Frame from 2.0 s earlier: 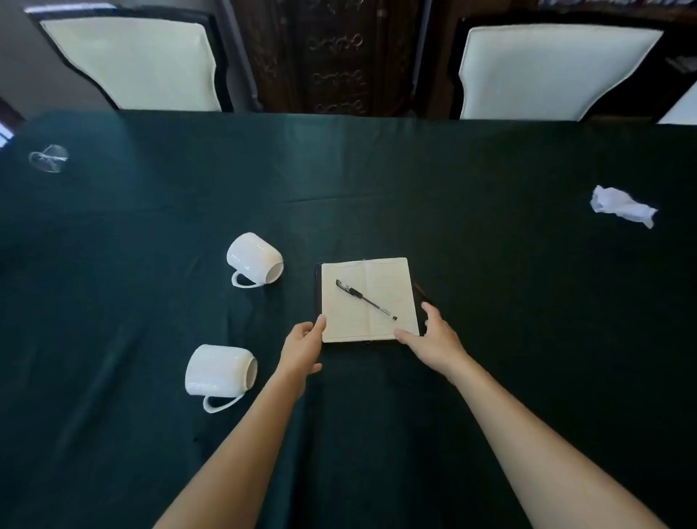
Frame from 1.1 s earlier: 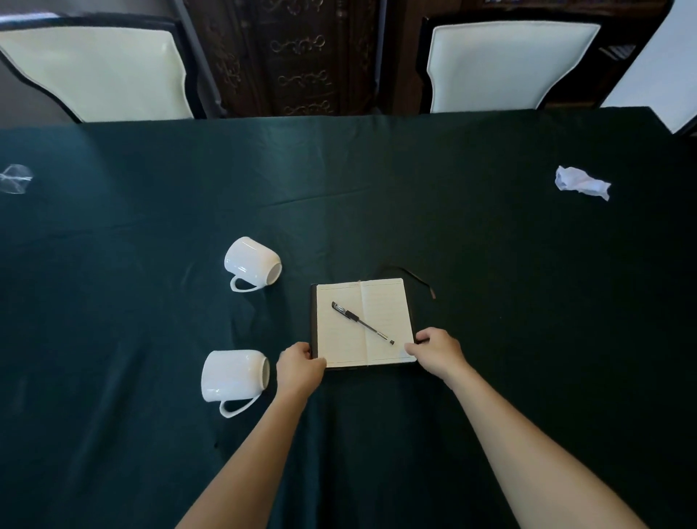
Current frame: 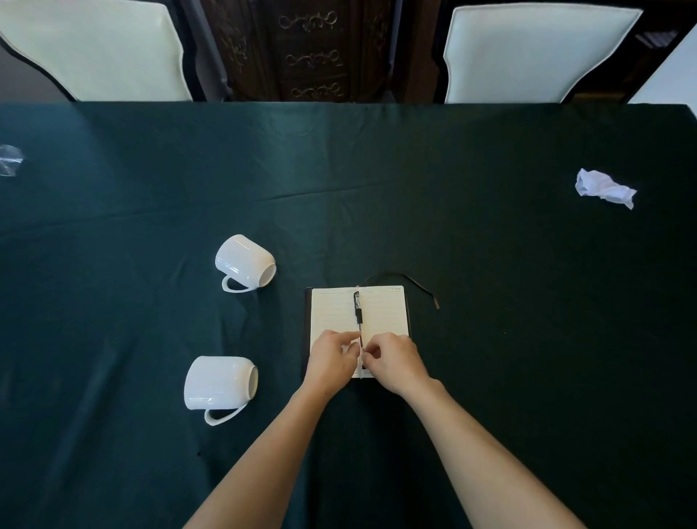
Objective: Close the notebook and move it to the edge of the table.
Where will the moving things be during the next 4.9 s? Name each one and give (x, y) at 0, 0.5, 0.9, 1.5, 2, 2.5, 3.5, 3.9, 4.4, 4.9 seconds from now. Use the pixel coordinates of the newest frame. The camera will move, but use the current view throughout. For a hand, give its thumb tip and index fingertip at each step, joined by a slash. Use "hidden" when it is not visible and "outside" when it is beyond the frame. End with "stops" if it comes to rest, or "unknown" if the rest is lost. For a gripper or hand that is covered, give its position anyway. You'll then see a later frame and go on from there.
brown notebook: (357, 329) (357, 332) (363, 330) (386, 330) (357, 367) outside hidden hidden hidden hidden
left hand: (355, 344)/(358, 332) (318, 342)/(303, 324) (318, 323)/(330, 329) (372, 348)/(371, 327) (338, 270)/(347, 264) (314, 487)/(364, 511) unknown
right hand: (367, 352)/(366, 355) (393, 339)/(399, 327) (404, 334)/(412, 335) (394, 346)/(398, 334) (380, 387)/(380, 359) outside unknown

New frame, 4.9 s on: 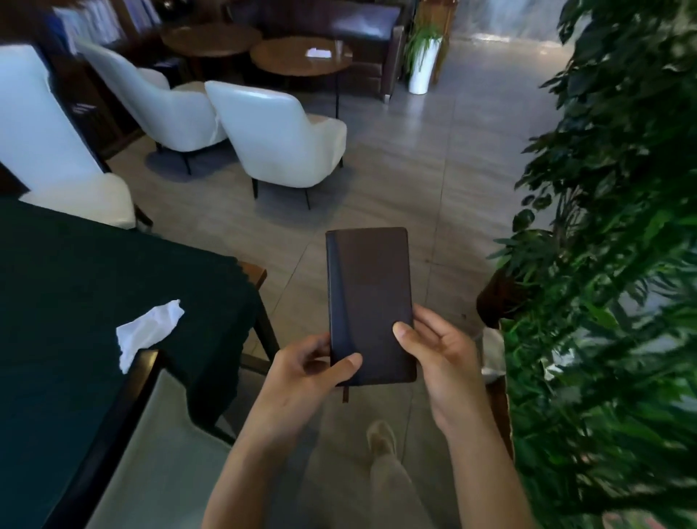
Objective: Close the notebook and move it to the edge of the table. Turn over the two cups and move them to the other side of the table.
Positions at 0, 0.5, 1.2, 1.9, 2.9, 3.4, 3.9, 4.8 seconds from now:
brown notebook: (370, 307) (340, 198) (147, 173) (163, 264) (185, 275) stops
left hand: (354, 354)/(359, 341) (343, 231)/(340, 224) (159, 198)/(155, 199) (171, 273)/(168, 276) (199, 288)/(190, 298) (197, 288)/(193, 296) (168, 290)/(160, 299) outside
right hand: (395, 325)/(398, 304) (362, 209)/(358, 189) (178, 178)/(166, 156) (187, 264)/(185, 259) (234, 259)/(239, 260) (225, 258)/(223, 254) (195, 258)/(188, 253) outside

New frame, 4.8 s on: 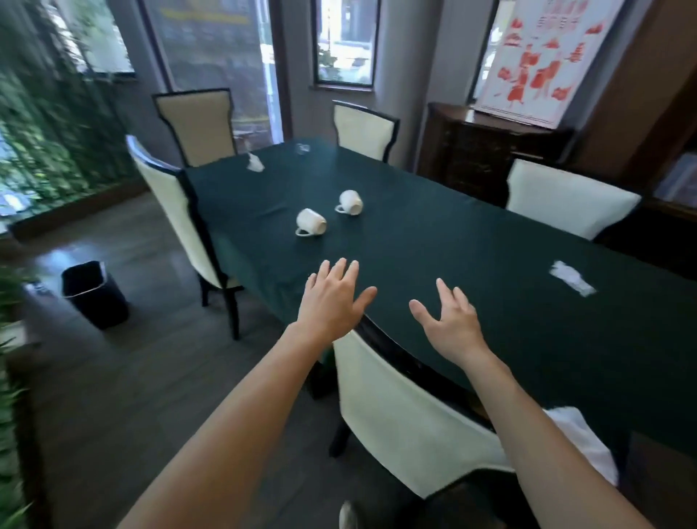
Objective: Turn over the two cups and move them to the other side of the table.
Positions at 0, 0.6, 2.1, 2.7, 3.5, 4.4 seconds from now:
white cup: (311, 222) (311, 222) (309, 217) (309, 216) (297, 213) (295, 210)
left hand: (371, 287)/(352, 260) (282, 226)/(261, 212) (290, 203)/(292, 218) (291, 204)/(297, 218) (287, 194)/(290, 210) (332, 185)/(331, 195)
right hand: (415, 300)/(441, 280) (308, 226)/(331, 214) (304, 219)/(321, 206) (298, 217)/(316, 213) (291, 219)/(304, 209) (337, 203)/(352, 195)

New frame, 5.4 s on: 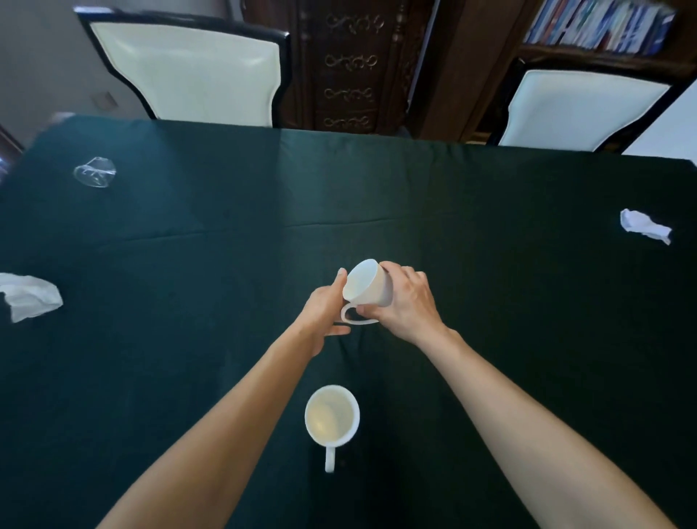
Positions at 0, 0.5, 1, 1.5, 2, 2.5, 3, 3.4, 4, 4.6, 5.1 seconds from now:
white cup: (332, 417) (332, 417) (332, 417) (332, 417) (332, 421) (329, 410) (335, 409) (306, 477) outside hidden hidden
white cup: (368, 286) (397, 364) (395, 427) (394, 417) (394, 416) (395, 417) (391, 412) (404, 495) outside hidden hidden
left hand: (344, 269)/(363, 294) (386, 383)/(401, 389) (405, 467)/(399, 450) (413, 466)/(402, 436) (345, 475)/(354, 470) (331, 457)/(331, 453) (343, 449)/(357, 465) outside unknown
right hand: (356, 311)/(381, 269) (402, 410)/(411, 349) (400, 471)/(401, 406) (389, 456)/(398, 391) (423, 444)/(425, 389) (399, 455)/(393, 456) (383, 449)/(369, 459) (408, 521)/outside unknown

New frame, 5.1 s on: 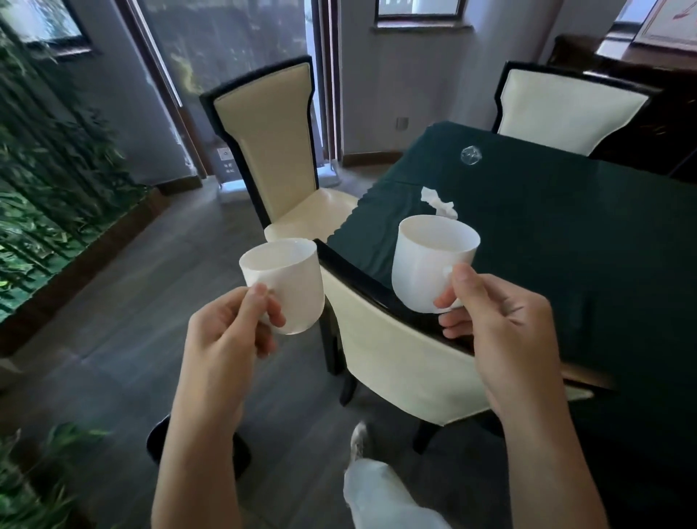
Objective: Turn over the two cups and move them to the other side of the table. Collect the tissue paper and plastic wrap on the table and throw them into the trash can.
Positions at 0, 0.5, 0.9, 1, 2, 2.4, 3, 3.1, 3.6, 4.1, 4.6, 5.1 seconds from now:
white cup: (283, 285) (307, 196) (340, 216) (343, 220) (353, 249) (350, 253) (350, 253) hidden hidden hidden hidden hidden
white cup: (433, 263) (394, 187) (393, 224) (391, 229) (390, 259) (385, 260) (385, 260) hidden hidden hidden hidden hidden
small crumpled white tissue: (439, 203) (439, 203) (439, 203) (439, 203) (439, 203) (439, 203) (435, 207) (435, 192) (448, 185) (446, 185) (442, 189) (477, 166)
clear plastic wrap: (470, 156) (470, 156) (470, 156) (470, 156) (470, 156) (470, 156) (470, 156) (470, 156) (470, 156) (475, 147) (460, 162) (485, 135)
left hand: (258, 284)/(279, 324) (302, 182)/(312, 203) (333, 206)/(339, 217) (337, 212)/(342, 220) (342, 244)/(340, 248) (361, 184)/(343, 199) (434, 189)/(426, 180) (444, 182)/(441, 183) (449, 183)/(451, 187) (446, 182)/(450, 186) (443, 186)/(445, 186) (481, 158)/(485, 162)
right hand: (464, 268)/(442, 304) (401, 182)/(389, 199) (388, 216)/(380, 225) (384, 224)/(377, 232) (370, 266)/(374, 267) (421, 240)/(426, 244) (440, 207)/(436, 207) (439, 193)/(437, 194) (465, 163)/(465, 169) (464, 152)/(466, 150) (460, 152)/(467, 148) (488, 122)/(494, 118)

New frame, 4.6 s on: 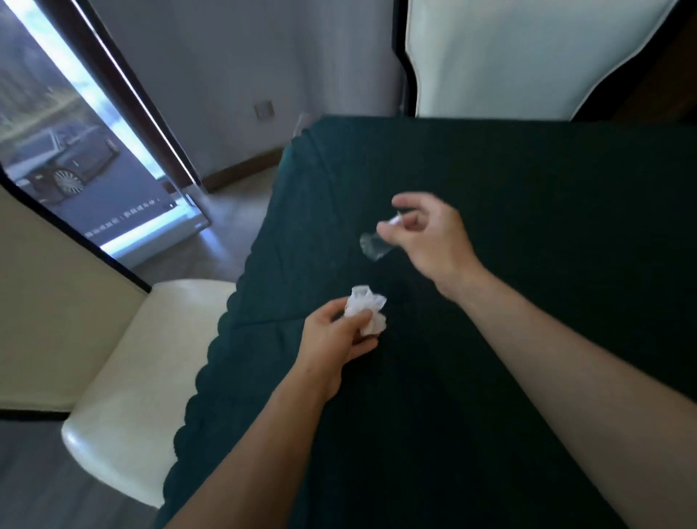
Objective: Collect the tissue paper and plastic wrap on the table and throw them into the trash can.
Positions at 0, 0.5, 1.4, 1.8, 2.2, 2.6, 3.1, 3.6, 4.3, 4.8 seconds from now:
small crumpled white tissue: (366, 310) outside hidden hidden hidden hidden hidden hidden hidden hidden
clear plastic wrap: (382, 239) outside hidden hidden hidden hidden hidden hidden hidden hidden
left hand: (367, 311)/(369, 302) outside/(579, 505) unknown

